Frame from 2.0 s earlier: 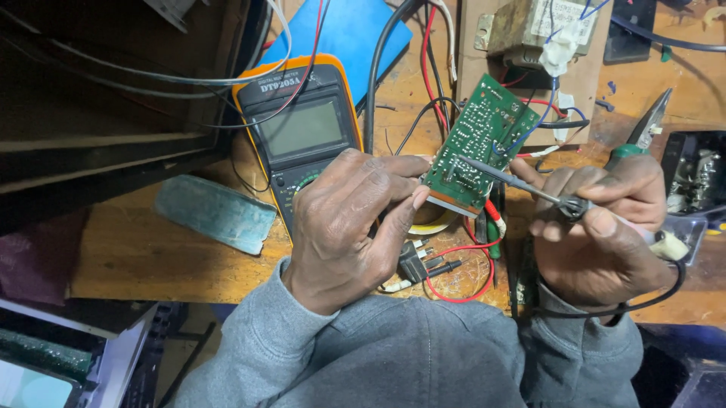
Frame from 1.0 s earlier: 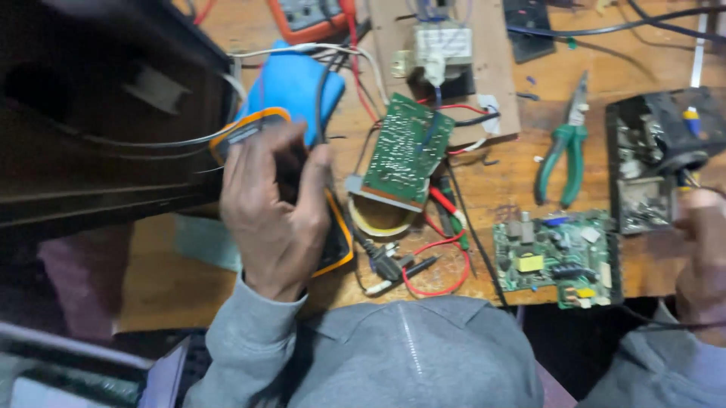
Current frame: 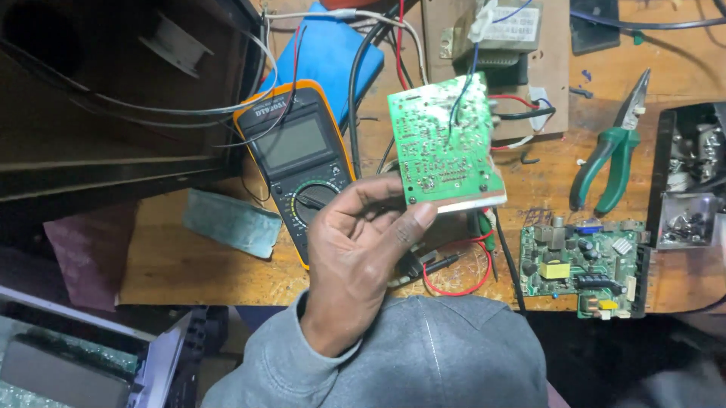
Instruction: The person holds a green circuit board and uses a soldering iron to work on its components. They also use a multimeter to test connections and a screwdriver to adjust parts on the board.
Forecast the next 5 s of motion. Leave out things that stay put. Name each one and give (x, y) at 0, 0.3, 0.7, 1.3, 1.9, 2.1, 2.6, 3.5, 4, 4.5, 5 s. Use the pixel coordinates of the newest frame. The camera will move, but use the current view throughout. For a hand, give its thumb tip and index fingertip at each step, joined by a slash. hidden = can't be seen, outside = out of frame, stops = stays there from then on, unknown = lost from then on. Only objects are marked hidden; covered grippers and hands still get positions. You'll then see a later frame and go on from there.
green circuit board with heatsink: (446, 145) (449, 142) (454, 133) (463, 131) (470, 132) (454, 128) (424, 124) (417, 142) stops
green and black screwdriver: (485, 227) (485, 227) (485, 227) (485, 227) (485, 227) (485, 227) (485, 227) (660, 197) (484, 267) (470, 264) (465, 264)
left hand: (426, 210)/(418, 188) (422, 214)/(415, 190) (403, 198)/(407, 170) (405, 189)/(412, 168) (409, 188)/(416, 163) (404, 185)/(402, 165) (406, 182)/(391, 167) (415, 202)/(387, 170) (410, 205)/(386, 177) (406, 199)/(388, 180) (407, 200)/(386, 182)

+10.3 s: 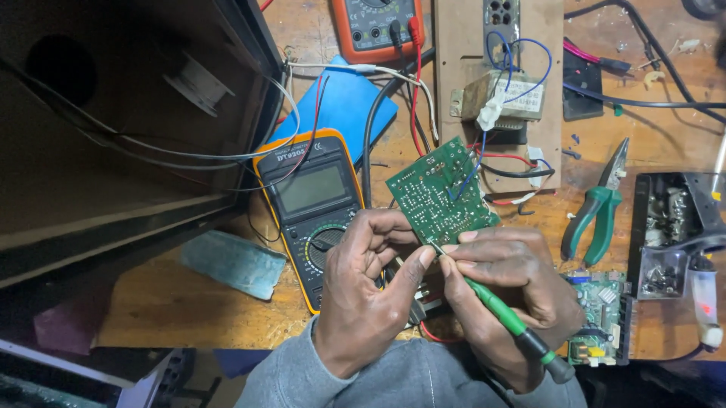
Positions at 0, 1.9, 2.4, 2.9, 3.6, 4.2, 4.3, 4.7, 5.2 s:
green circuit board with heatsink: (441, 197) (430, 127) (407, 123) (407, 123) (407, 123) (407, 128) (407, 142) (414, 146) (412, 150)
soldering iron: (702, 272) (679, 265) hidden hidden (516, 309) (504, 164) (508, 171) (562, 230) (511, 289)
green and black screwdriver: (499, 309) (474, 220) stops
thin solder wire: hidden hidden hidden hidden (451, 314) (395, 232) (385, 227) (342, 209) (351, 212)
left hand: (432, 252)/(413, 233) (422, 178)/(412, 153) (315, 264)/(311, 234) (391, 233)/(383, 242) (449, 337)/(450, 328) (375, 236)/(368, 248) (380, 221)/(374, 230) (376, 200)/(369, 210) (380, 197)/(366, 217)
right hand: (444, 260)/(461, 273) (668, 280)/(653, 287) unknown

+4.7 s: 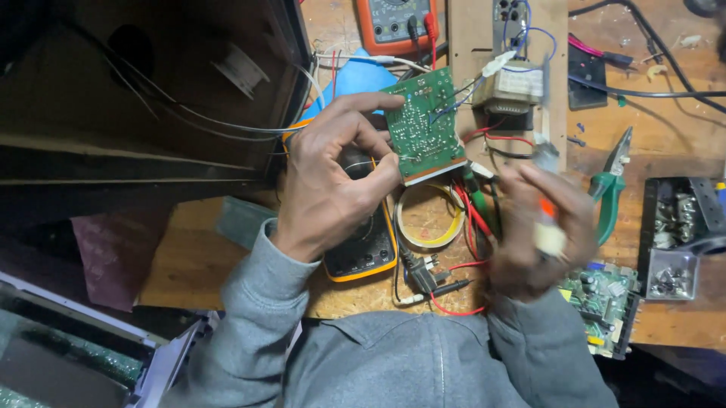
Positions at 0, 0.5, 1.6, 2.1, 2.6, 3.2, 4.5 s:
soldering iron: (546, 176) (505, 241) (478, 242) (477, 240) (476, 240) (481, 238) (476, 243)
right hand: (522, 203)/(535, 172) (520, 254)/(527, 234) (488, 255)/(495, 234) (488, 254)/(493, 233) (484, 255)/(489, 234) (491, 256)/(498, 233) (485, 258)/(496, 238)

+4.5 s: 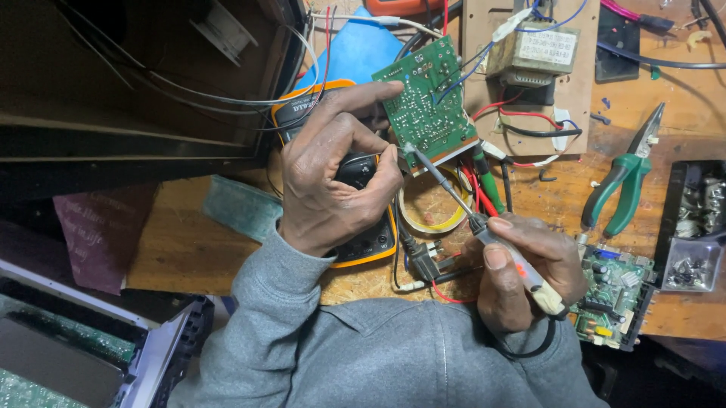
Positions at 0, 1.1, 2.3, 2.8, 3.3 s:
green circuit board with heatsink: (427, 105) (423, 104) (424, 104) (444, 105) (440, 104)
soldering iron: (485, 233) (482, 235) (479, 241) (621, 212) (578, 67)
right hand: (495, 250)/(508, 228) (489, 253)/(499, 229) (490, 262)/(495, 237) (590, 221)/(601, 178) (531, 98)/(553, 65)

